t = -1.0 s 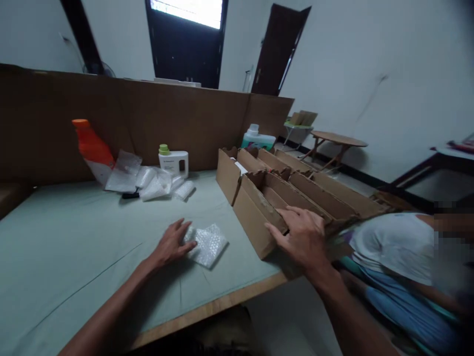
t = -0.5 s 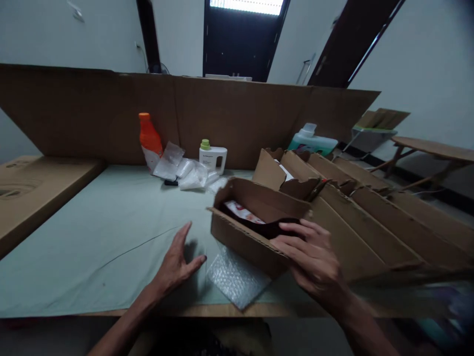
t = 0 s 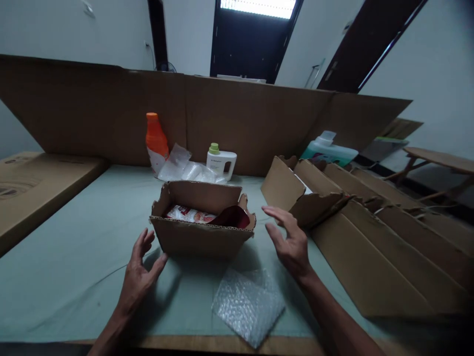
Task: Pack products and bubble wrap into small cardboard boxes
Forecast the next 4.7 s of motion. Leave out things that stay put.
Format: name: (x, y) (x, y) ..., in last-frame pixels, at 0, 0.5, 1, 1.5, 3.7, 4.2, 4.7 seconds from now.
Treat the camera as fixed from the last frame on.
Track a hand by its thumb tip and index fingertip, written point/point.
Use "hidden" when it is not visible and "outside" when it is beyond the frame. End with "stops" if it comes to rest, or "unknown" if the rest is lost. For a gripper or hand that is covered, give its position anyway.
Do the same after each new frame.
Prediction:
cardboard box with red pouch: (203, 223) (203, 223) (203, 223) (203, 218) (193, 204) (193, 204) (199, 189)
short bubble wrap sheet: (247, 306) (247, 306) (241, 302) (300, 247) stops
long bubble wrap strip: (236, 184) (236, 184) (236, 184) (236, 184) (263, 230) (234, 277) (234, 277)
left hand: (165, 249)/(146, 227) (167, 254)/(157, 238) (168, 253)/(158, 236) (172, 245)/(164, 226) (254, 241)/(254, 237) (186, 295)/(194, 271) (174, 209)/(173, 198)
right hand: (263, 221)/(258, 207) (241, 202)/(233, 200) (256, 315)/(249, 298) (251, 264)/(249, 233) unknown

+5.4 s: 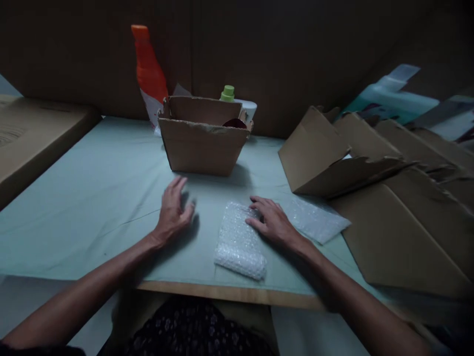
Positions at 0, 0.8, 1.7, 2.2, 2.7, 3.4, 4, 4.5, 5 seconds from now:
long bubble wrap strip: (241, 241) (212, 237) (199, 245) (201, 224) (201, 222) (199, 229) (201, 235) (197, 240) (226, 228)
left hand: (191, 200)/(186, 177) (196, 277)/(192, 273) (174, 280)/(183, 268) (183, 278)/(191, 260) (186, 270)/(195, 258) (182, 262)/(191, 249) (185, 251)/(192, 237) (188, 241)/(181, 218) (191, 166)/(187, 134)
right hand: (248, 217)/(248, 211) (229, 160)/(228, 162) (214, 298)/(197, 295) (215, 250)/(217, 223) (210, 262)/(205, 261) (211, 252)/(202, 242) (212, 254)/(205, 239) (208, 240)/(202, 233) (232, 225)/(229, 231)

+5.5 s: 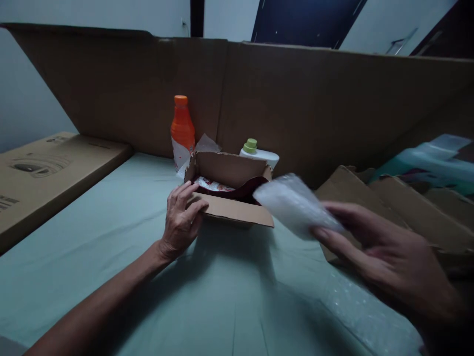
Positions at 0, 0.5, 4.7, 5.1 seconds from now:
cardboard box with white carton: (370, 198) (370, 198) (368, 230) (288, 243)
long bubble wrap strip: (295, 206) (224, 182) hidden hidden
left hand: (200, 209)/(207, 206) (199, 211)/(207, 201) (151, 247)/(150, 233) (166, 268)/(158, 235)
right hand: (314, 226)/(307, 213) (224, 180)/(227, 178) (372, 220)/(383, 204) (322, 261)/(319, 257)

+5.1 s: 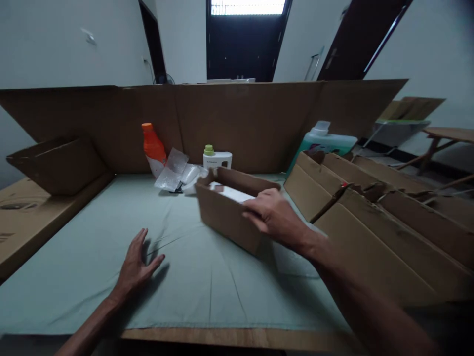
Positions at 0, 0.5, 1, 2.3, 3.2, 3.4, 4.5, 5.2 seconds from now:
cardboard box with white carton: (237, 208) (183, 221) (189, 216) (180, 197) (188, 190) stops
short bubble wrap sheet: (298, 257) (298, 257) (298, 257) (298, 257) (298, 257) (298, 257) (287, 241) (238, 317)
long bubble wrap strip: (194, 178) (194, 178) (197, 175) (239, 210) (227, 279) (209, 301) (194, 284) (186, 284)
left hand: (156, 251)/(145, 230) (163, 249)/(156, 238) (165, 244)/(161, 240) (170, 222)/(163, 217) (193, 254)/(190, 223) (200, 270)/(203, 262) (184, 298)/(185, 275) (236, 338)/(243, 334)
right hand: (247, 207)/(248, 206) (223, 219)/(219, 217) (204, 171)/(202, 171) (214, 228)/(211, 209) (228, 216)/(223, 219) (219, 240)/(219, 228) (289, 252)/(282, 247) (244, 259)/(240, 251)

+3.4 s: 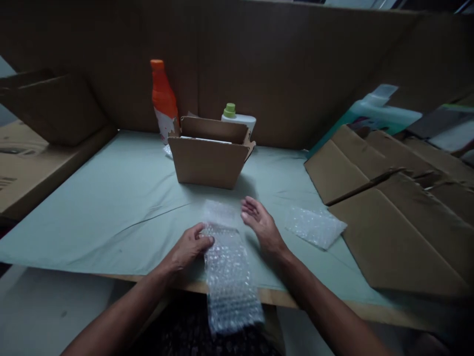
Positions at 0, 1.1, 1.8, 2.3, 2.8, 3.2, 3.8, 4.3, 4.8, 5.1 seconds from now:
short bubble wrap sheet: (316, 227) (312, 221) (273, 293) (206, 277) (203, 304) (204, 300) (212, 347) (214, 269) (208, 274) (207, 265)
long bubble wrap strip: (228, 267) (210, 248) (205, 248) (205, 248) (205, 248) (206, 260) (209, 296) (212, 248) (205, 247) (205, 242)
left hand: (220, 238)/(219, 230) (201, 260)/(200, 238) (261, 305)/(262, 299) (197, 299)/(191, 282) (192, 326)/(191, 319) (191, 306)/(188, 294) (187, 304)/(196, 316) (200, 270)/(192, 243) (197, 276)/(199, 277) (198, 265)/(196, 251)
right hand: (241, 212)/(239, 200) (309, 232)/(300, 226) (276, 236)/(268, 227) (222, 236)/(225, 231) (218, 247)/(216, 224) (217, 249)/(212, 228) (222, 313)/(207, 296) (218, 278)/(212, 255) (233, 255)/(225, 247) (240, 278)/(232, 264)

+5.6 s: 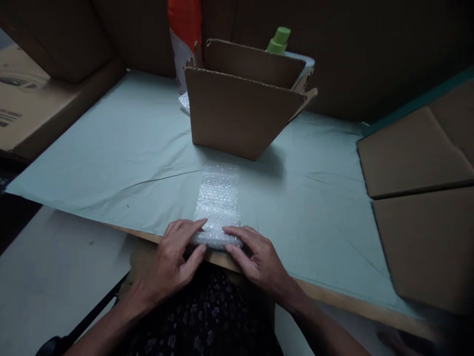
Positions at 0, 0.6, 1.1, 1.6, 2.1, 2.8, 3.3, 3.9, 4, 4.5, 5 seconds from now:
cardboard box with white carton: (243, 102) (243, 102) (243, 102) (243, 102) (252, 105) (239, 152) (232, 153) (231, 152) (231, 152) (317, 141) (176, 160)
short bubble wrap sheet: (217, 235) (217, 226) (216, 200) (224, 222) (264, 218) (335, 150) (292, 155) (289, 154) (289, 154) (416, 138) (207, 178)
long bubble wrap strip: (218, 210) (218, 211) (216, 196) (224, 222) (266, 217) (336, 149) (292, 155) (289, 154) (289, 154) (416, 138) (207, 178)
left hand: (204, 242)/(210, 220) (202, 231)/(206, 209) (195, 209)/(185, 190) (221, 228)/(210, 196) (223, 95)/(235, 84) (200, 173)/(215, 177) (201, 173)/(213, 180) (173, 179)/(145, 115) (165, 186)/(135, 140) (236, 177)/(229, 151) (129, 164)/(130, 147)
right hand: (230, 242)/(224, 230) (229, 233)/(223, 216) (233, 212)/(223, 199) (230, 234)/(227, 206) (270, 217)/(261, 220) (335, 126)/(326, 141) (281, 148)/(277, 146) (399, 117)/(361, 134) (385, 169)/(362, 170) (331, 188)/(326, 186) (231, 221)/(229, 184)

